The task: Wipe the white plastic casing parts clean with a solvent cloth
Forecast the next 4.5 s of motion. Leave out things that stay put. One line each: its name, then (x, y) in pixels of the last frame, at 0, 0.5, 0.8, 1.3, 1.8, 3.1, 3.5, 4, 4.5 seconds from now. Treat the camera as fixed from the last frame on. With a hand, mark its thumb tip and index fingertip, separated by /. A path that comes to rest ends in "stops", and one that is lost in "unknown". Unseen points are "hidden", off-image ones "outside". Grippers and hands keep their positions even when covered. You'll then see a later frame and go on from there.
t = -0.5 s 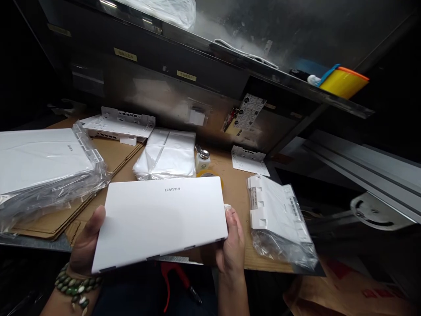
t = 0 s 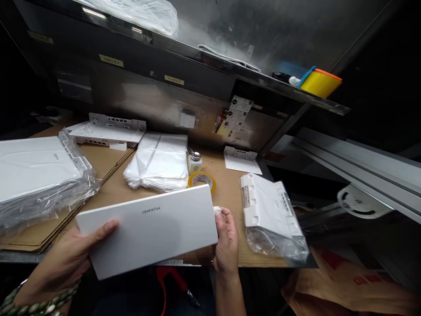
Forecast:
white plastic Huawei casing: (153, 230) (143, 238) (155, 232) (159, 233) (158, 215) (131, 218) (135, 229) (141, 232) (149, 246)
small white wiping cloth: (217, 211) (227, 218) (225, 219) (222, 215) (216, 208) (207, 216) (212, 197) (208, 186) (136, 189)
right hand: (220, 211)/(217, 211) (232, 214)/(224, 216) (229, 213)/(222, 216) (224, 213)/(219, 222) (213, 217)/(215, 210) (209, 224)/(204, 219) (215, 203)/(213, 197) (213, 189)/(211, 187) (146, 195)/(136, 188)

